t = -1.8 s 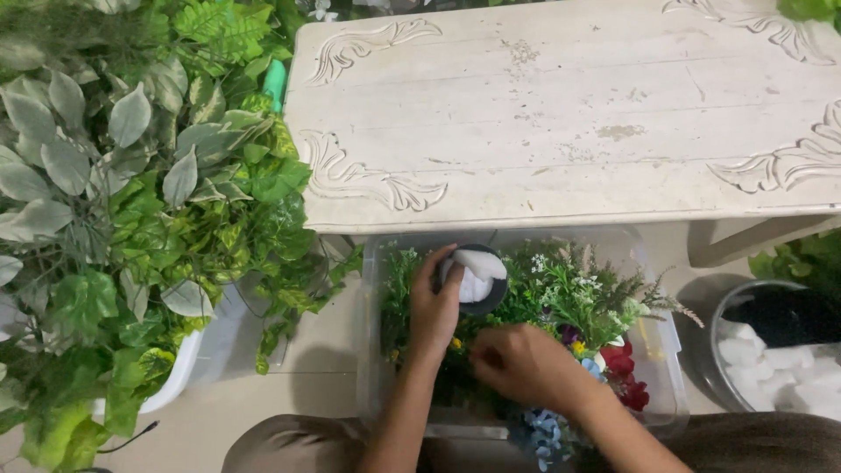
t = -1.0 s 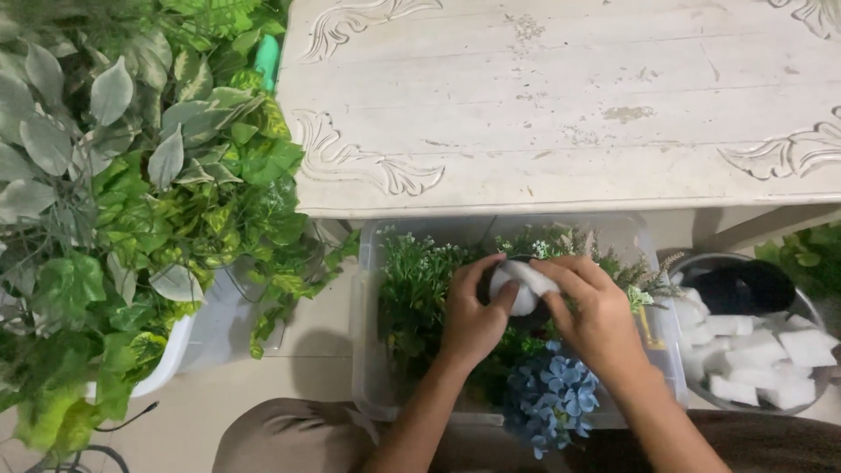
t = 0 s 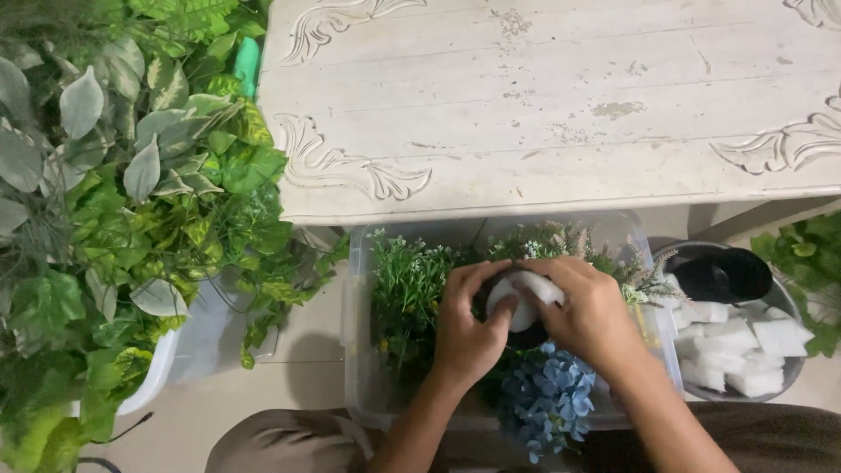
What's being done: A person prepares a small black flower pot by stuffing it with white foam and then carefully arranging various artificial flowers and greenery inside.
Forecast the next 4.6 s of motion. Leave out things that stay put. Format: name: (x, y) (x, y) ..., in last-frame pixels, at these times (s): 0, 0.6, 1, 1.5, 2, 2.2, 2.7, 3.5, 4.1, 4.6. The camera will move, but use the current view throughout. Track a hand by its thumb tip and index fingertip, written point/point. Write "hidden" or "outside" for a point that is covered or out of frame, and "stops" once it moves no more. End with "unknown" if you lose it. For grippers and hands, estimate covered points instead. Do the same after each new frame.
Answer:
left hand: (513, 297)/(508, 263) (489, 278)/(495, 260) (493, 293)/(495, 277) (497, 297)/(506, 279) (508, 302)/(506, 275) (507, 301)/(506, 277) (509, 285)/(499, 271) (510, 292)/(502, 271) (504, 296)/(508, 270) (503, 308)/(508, 279)
right hand: (532, 289)/(523, 268) (524, 298)/(506, 277) (516, 296)/(509, 284) (524, 305)/(509, 271) (533, 306)/(522, 282) (532, 304)/(521, 280) (529, 291)/(518, 265) (525, 295)/(526, 283) (525, 297)/(526, 272) (524, 298)/(523, 286)

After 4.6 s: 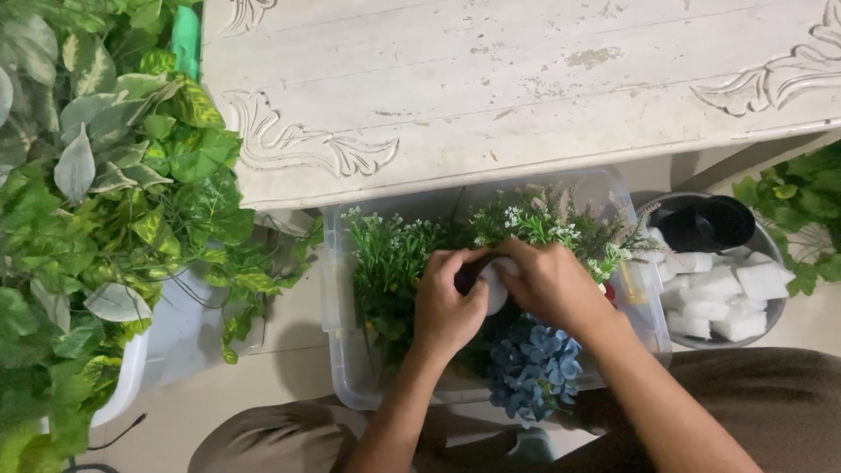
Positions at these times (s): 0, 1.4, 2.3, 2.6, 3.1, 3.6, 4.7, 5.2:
small black flower pot: (486, 285) (482, 271) (481, 266) (487, 258) (479, 261) (476, 262) (476, 214) (472, 222)
white foam piece: (495, 282) (485, 266) (478, 260) (483, 254) (478, 256) (475, 255) hidden hidden
left hand: (483, 285)/(486, 254) (471, 246)/(463, 238) (464, 247)/(454, 238) (472, 245)/(458, 227) (477, 255)/(457, 230) (473, 251)/(456, 231) (513, 234)/(510, 222) (520, 234)/(511, 214)
right hand: (504, 272)/(502, 260) (499, 253)/(489, 229) (491, 262)/(489, 257) (488, 256)/(510, 214) (481, 263)/(486, 228) (482, 261)/(484, 231) (514, 249)/(515, 215) (526, 249)/(531, 224)

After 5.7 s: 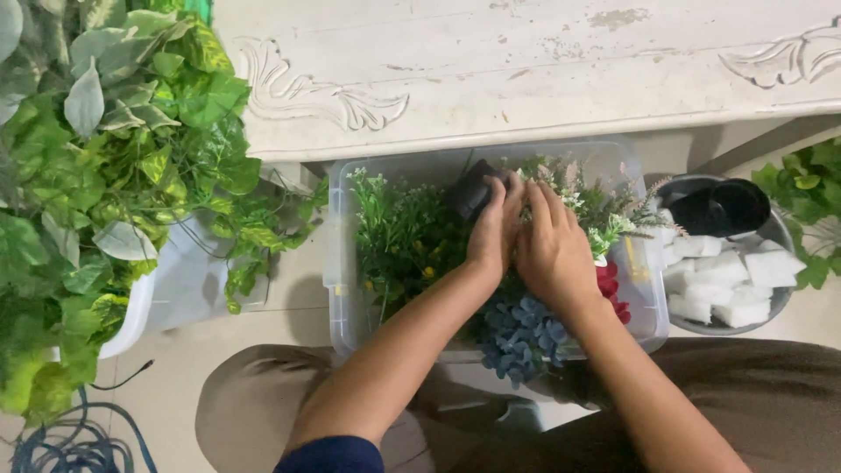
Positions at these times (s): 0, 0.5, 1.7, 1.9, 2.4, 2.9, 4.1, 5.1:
small black flower pot: (474, 192) (482, 201) (483, 209) (480, 206) (503, 196) (492, 234) (522, 231) (512, 213)
white foam piece: hidden hidden hidden hidden hidden (493, 231) (519, 227) (509, 208)
blue hydrangea: (523, 336) (523, 336) (523, 336) (523, 336) (523, 336) (523, 336) (523, 336) (543, 307)
left hand: (513, 218)/(507, 193) (491, 245)/(513, 212) (468, 226)/(489, 202) (466, 227)/(495, 207) (522, 243)/(513, 210) (490, 207)/(478, 201) (533, 222)/(508, 205) (517, 206)/(494, 182)
right hand: (525, 228)/(530, 181) (467, 274)/(464, 251) (457, 385)/(434, 374) (457, 352)/(450, 368) (522, 217)/(513, 193) (526, 211)/(518, 198) (606, 269)/(610, 273) (522, 334)/(532, 257)

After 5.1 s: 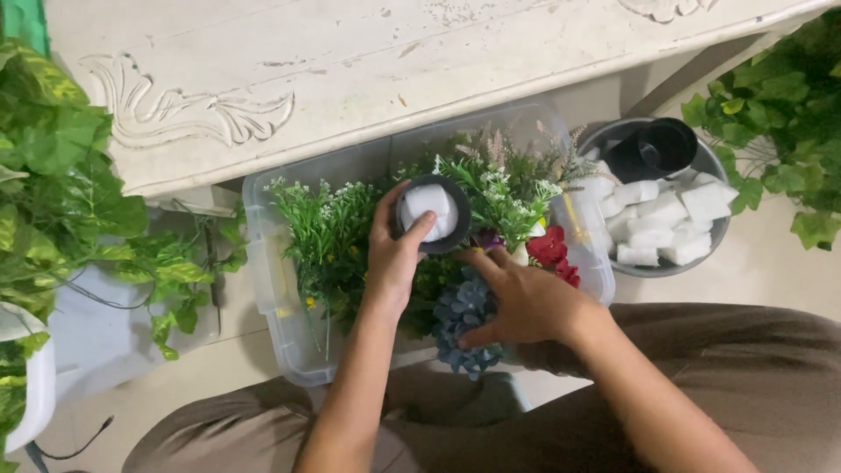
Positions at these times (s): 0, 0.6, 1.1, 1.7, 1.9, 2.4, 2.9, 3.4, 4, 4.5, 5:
small black flower pot: (432, 214) (412, 213) (401, 214) (359, 215) (342, 209) (386, 218) (461, 252) (458, 256) (454, 252) (446, 256) (449, 264)
white foam piece: (428, 210) (408, 211) (397, 212) (354, 210) (337, 204) (383, 216) (457, 251) (455, 256) stops
yellow flower sprig: hidden hidden hidden (430, 229) (437, 200) (499, 113) (504, 95) (500, 125) (492, 159) (475, 193) (465, 206)
blue hydrangea: (469, 322) (503, 268) (523, 313) stops
left hand: (434, 208)/(409, 183) (413, 201)/(388, 182) (402, 203)/(378, 184) (359, 201)/(333, 178) (333, 195)/(307, 174) (392, 211)/(366, 184) (466, 254)/(454, 213) (460, 251)/(448, 220) (440, 238)/(437, 221) (434, 240)/(424, 228) (434, 243)/(435, 242)
right hand: (463, 346)/(464, 257) (520, 255)/(514, 199) (465, 270)/(462, 227) (460, 244)/(468, 232) (481, 230)/(487, 215) (517, 185)/(508, 153) (508, 185)/(502, 166) (473, 211)/(485, 177) (457, 218)/(471, 234) (452, 229)/(459, 245) (449, 246)/(460, 256)

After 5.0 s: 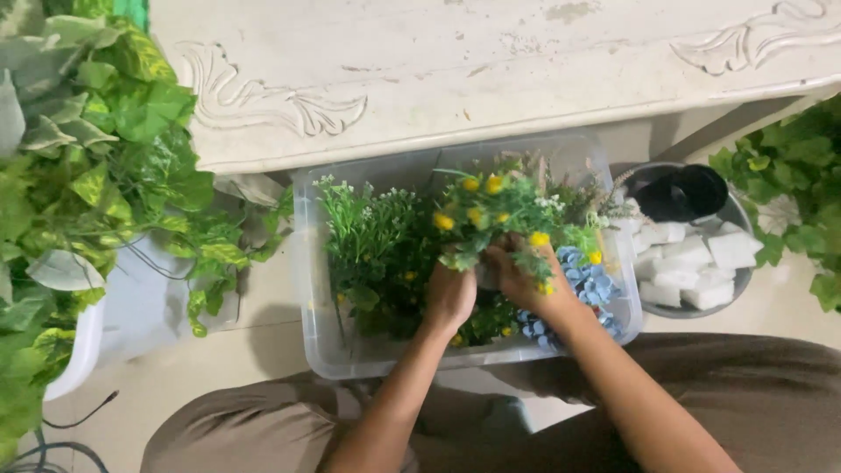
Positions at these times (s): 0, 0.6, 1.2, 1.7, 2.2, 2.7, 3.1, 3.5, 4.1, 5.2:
small black flower pot: (484, 269) (504, 256) (485, 258) (487, 257) (463, 239) (457, 237) (469, 184) (472, 118) (477, 119) (458, 107)
white foam piece: (491, 258) (501, 257) (479, 258) (483, 253) (458, 238) (462, 195) (466, 153) (471, 103) (475, 109) (457, 102)
yellow flower sprig: (506, 217) (573, 179) (538, 225) (527, 223) (496, 199) (478, 210) (493, 148) (510, 54) (508, 60) (509, 87)
left hand: (474, 247)/(470, 248) (538, 288)/(496, 229) (529, 286)/(485, 237) (520, 278)/(480, 248) (490, 262)/(440, 211) (498, 245)/(482, 220) (461, 204)/(418, 148) (494, 134)/(433, 102) (490, 145)/(425, 120) (467, 246)/(447, 225)
right hand: (487, 252)/(495, 262) (534, 216)/(530, 210) (504, 239)/(503, 238) (518, 237)/(517, 236) (511, 245)/(509, 241) (498, 239)/(518, 216) (524, 180)/(522, 146) (502, 110)/(510, 105) (495, 143)/(508, 121) (515, 286)/(508, 260)

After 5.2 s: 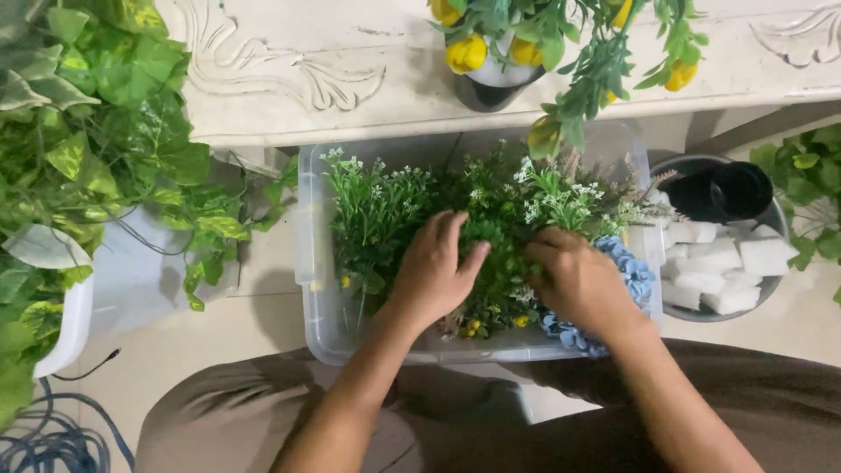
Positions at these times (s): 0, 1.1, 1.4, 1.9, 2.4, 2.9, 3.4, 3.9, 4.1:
bright green foliage sprig: (491, 256) (454, 215) (454, 222) (454, 234) (482, 205) (547, 178) (508, 195) (513, 198) (516, 203)
left hand: (487, 242)/(464, 214) (475, 236)/(468, 207) (463, 240)/(454, 214) (420, 207)/(433, 191) (403, 190)/(387, 171) (483, 245)/(415, 189) (478, 273)/(463, 248) (497, 274)/(500, 289) (492, 271)/(493, 276)
right hand: (535, 286)/(530, 257) (509, 246)/(492, 220) (498, 278)/(494, 260) (468, 305)/(484, 279) (535, 249)/(549, 220) (536, 257)/(506, 285) (504, 289)/(503, 299) (504, 282)/(503, 286) (507, 279)/(504, 293)

